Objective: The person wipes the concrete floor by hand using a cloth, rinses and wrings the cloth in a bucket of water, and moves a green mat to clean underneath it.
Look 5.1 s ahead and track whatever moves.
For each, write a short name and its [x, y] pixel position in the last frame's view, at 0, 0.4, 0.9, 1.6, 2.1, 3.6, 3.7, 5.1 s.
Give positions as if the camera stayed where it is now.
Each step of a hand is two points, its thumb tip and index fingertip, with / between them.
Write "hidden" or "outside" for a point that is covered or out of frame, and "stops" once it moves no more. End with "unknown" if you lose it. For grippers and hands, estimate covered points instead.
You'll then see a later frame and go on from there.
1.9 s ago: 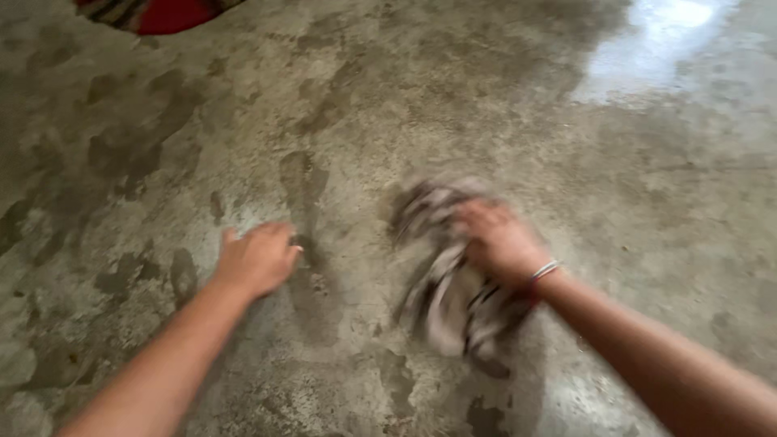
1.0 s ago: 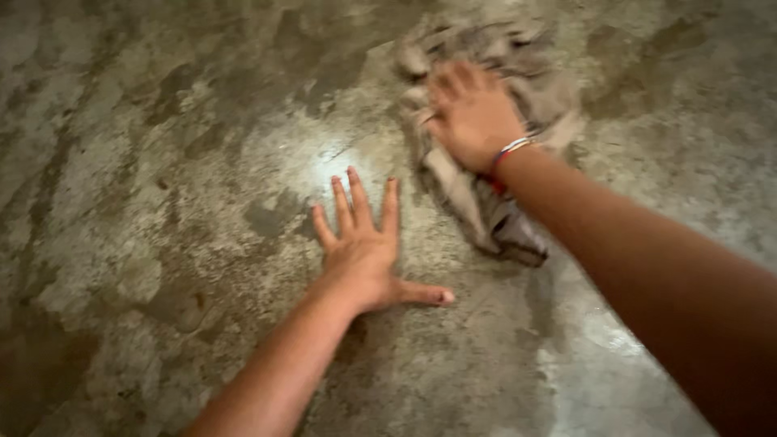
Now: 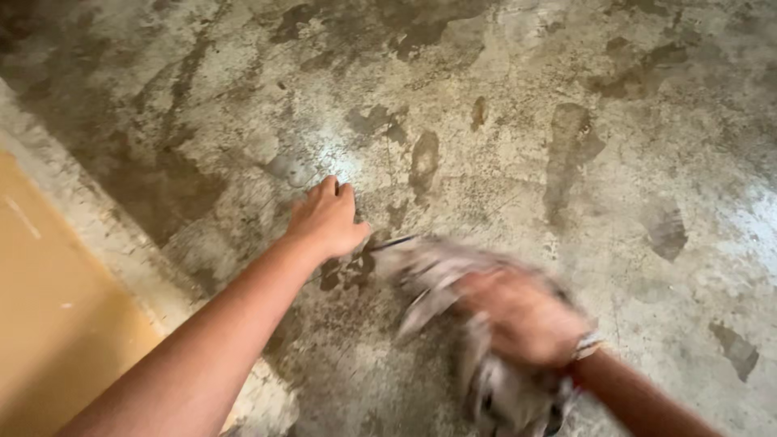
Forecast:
grey-beige striped cloth: [492, 316] [605, 253] [338, 232] [495, 335] [513, 302] outside outside outside
left hand: [367, 226]/[345, 182] [343, 229]/[309, 188] [373, 205]/[364, 199] [336, 253]/[331, 235] [407, 233]/[395, 207] [743, 228]/[733, 199] [755, 241]/[740, 198] outside/[774, 349]
right hand: [494, 325]/[457, 297] [551, 228]/[581, 180] [281, 265]/[269, 245] [529, 396]/[551, 403] [482, 363]/[451, 318] outside outside [713, 402]/[732, 376]

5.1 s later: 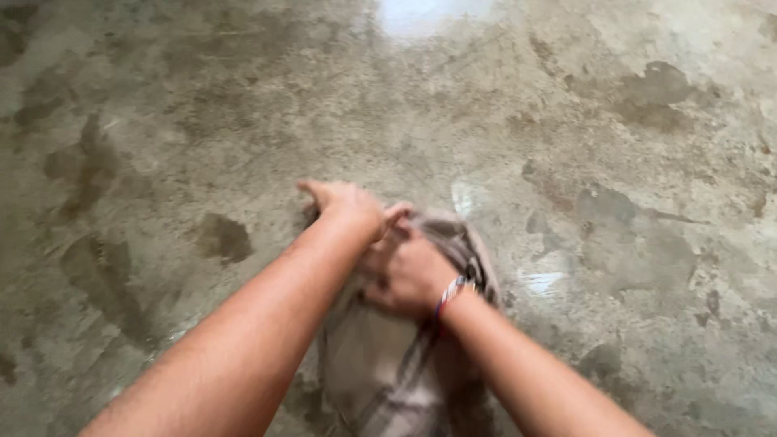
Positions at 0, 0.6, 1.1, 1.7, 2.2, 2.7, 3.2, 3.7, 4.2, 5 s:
grey-beige striped cloth: [407, 322] [675, 218] [620, 206] [533, 390] [585, 388] outside outside outside stops
left hand: [416, 210]/[360, 210] [525, 262]/[502, 168] [503, 267]/[501, 156] [454, 305]/[453, 245] [502, 310]/[475, 270] [645, 325]/[589, 268] [719, 338]/[691, 296] outside outside [507, 189]/[552, 135]
right hand: [365, 295]/[357, 263] [698, 186]/[715, 161] [569, 201]/[598, 167] outside/[509, 433] [536, 411]/[519, 349] outside outside/[711, 433] outside outside outside

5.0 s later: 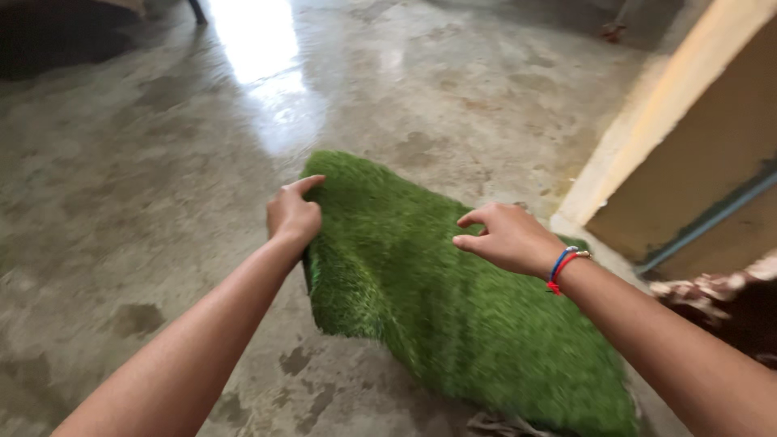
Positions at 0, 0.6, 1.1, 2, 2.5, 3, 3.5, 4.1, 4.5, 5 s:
grey-beige striped cloth: [516, 426] [516, 426] [516, 426] [587, 338] [611, 313] [744, 406] [722, 395] [642, 362] [626, 341] [557, 255]
green artificial grass mat: [467, 297] [424, 223] stops
left hand: [303, 208]/[319, 177] [252, 314]/[239, 284] [335, 366]/[303, 325] [472, 282]/[445, 254] [514, 285]/[466, 262] [517, 304]/[495, 257] [514, 303]/[494, 268] [499, 295]/[486, 258] [481, 300]/[473, 237] [476, 309]/[472, 237]
right hand: [458, 243]/[465, 226] [433, 315]/[448, 274] [432, 298]/[435, 264] [553, 316]/[542, 285] [591, 280]/[592, 253] [679, 326]/[686, 331] [652, 333]/[663, 322] [614, 329]/[593, 291] [586, 335]/[594, 290] [530, 242]/[533, 207]

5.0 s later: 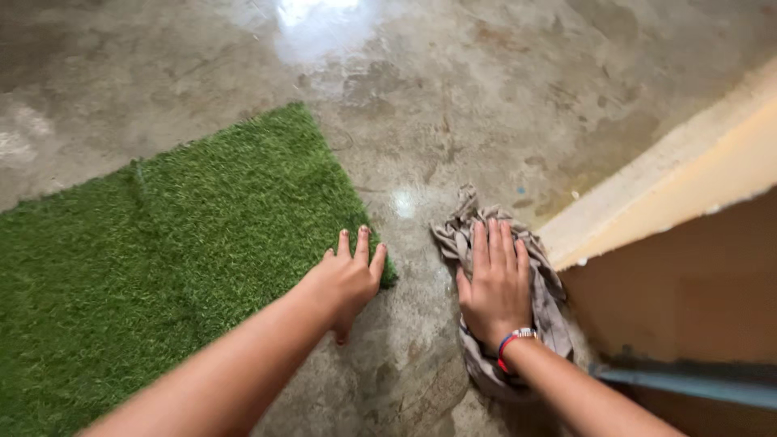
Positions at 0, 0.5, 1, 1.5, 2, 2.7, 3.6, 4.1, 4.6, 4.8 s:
grey-beige striped cloth: [504, 291] [503, 291] [497, 279] outside outside outside outside outside outside outside
left hand: [333, 348]/[377, 243] [297, 342]/[321, 282] outside outside outside outside outside outside outside outside
right hand: [461, 270]/[483, 223] [458, 267]/[462, 223] [452, 253]/[454, 218] outside/[345, 411] outside outside outside outside outside outside

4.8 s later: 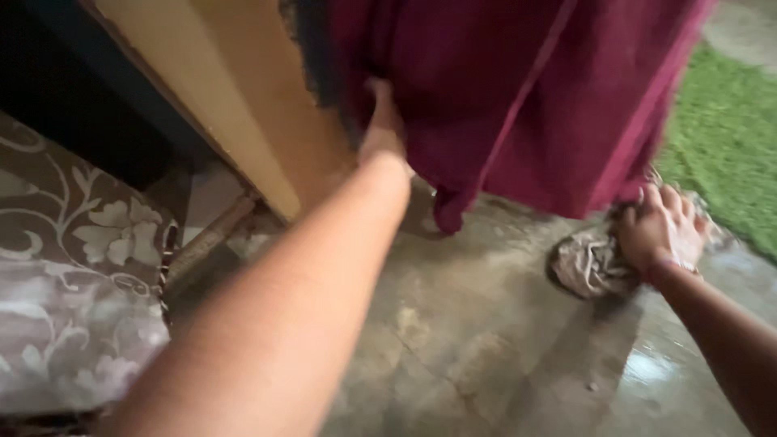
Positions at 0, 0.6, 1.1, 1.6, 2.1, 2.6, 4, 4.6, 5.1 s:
grey-beige striped cloth: [625, 243] outside [507, 313] [391, 332] [723, 391] outside [552, 303] outside outside
maroon curtain: [516, 97] [510, 118] [519, 129] [491, 145] [473, 125] [473, 118] [456, 146] [556, 150] [556, 150]
left hand: [359, 150]/[368, 122] [468, 238]/[492, 214] [448, 197]/[470, 176] [392, 222]/[402, 191] [492, 268]/[497, 237] [652, 268]/[677, 238] [502, 260]/[532, 227] [535, 318]/[582, 287] [621, 411]/[679, 380]
right hand: [624, 210]/[637, 190] outside [495, 291]/[507, 253] [364, 316]/[328, 310] [726, 387]/[674, 399] outside [494, 307]/[521, 263] outside outside

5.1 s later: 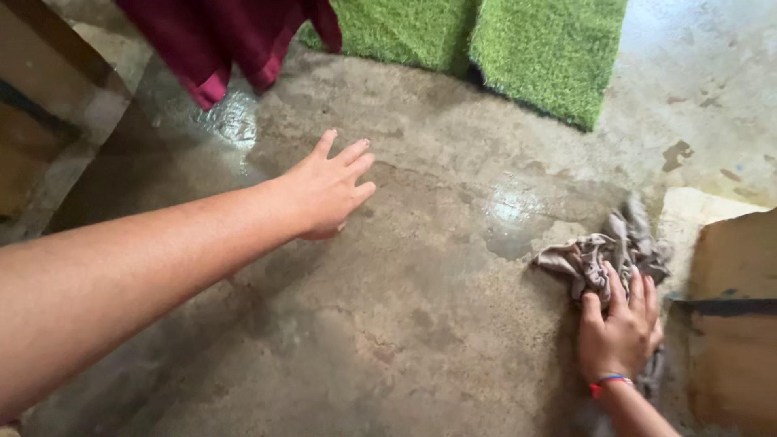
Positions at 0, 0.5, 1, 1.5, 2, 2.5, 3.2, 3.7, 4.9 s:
grey-beige striped cloth: [613, 279] [405, 278] [125, 270] outside hidden hidden outside outside hidden
left hand: [336, 224]/[369, 185] [275, 263]/[300, 215] [50, 306]/[36, 233] outside unknown
right hand: [588, 295]/[608, 266] [364, 290]/[393, 255] [88, 276]/[63, 245] outside unknown

